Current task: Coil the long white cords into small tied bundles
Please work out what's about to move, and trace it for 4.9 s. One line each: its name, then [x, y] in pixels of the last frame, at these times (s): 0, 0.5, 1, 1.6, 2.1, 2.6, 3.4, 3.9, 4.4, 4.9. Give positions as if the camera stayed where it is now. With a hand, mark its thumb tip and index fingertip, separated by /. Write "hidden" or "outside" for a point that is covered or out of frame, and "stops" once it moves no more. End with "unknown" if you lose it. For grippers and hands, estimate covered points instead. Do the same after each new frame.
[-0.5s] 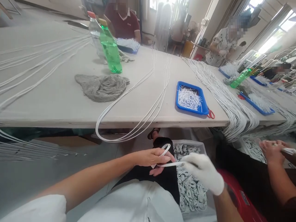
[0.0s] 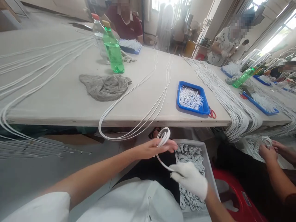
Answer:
long white cord: [164, 139] [166, 137] [169, 141] [164, 143] [160, 141] [171, 148] [171, 152] [168, 152] [167, 153] [164, 154]
left hand: [169, 147]/[177, 146] [170, 147]/[177, 145] [173, 150]/[176, 155] [161, 135]/[164, 142] [164, 138]/[164, 143] [176, 158]/[168, 163] [175, 159]/[172, 163] [169, 164]/[164, 170] [168, 164]/[161, 167] [164, 165]/[157, 171]
right hand: [176, 171]/[173, 173] [177, 171]/[173, 167] [185, 162]/[181, 159] [191, 149]/[187, 147] [180, 152]/[180, 155] [181, 153]/[180, 144] [174, 154]/[168, 141] [171, 150]/[169, 141] [170, 151]/[167, 145] [168, 152]/[165, 144]

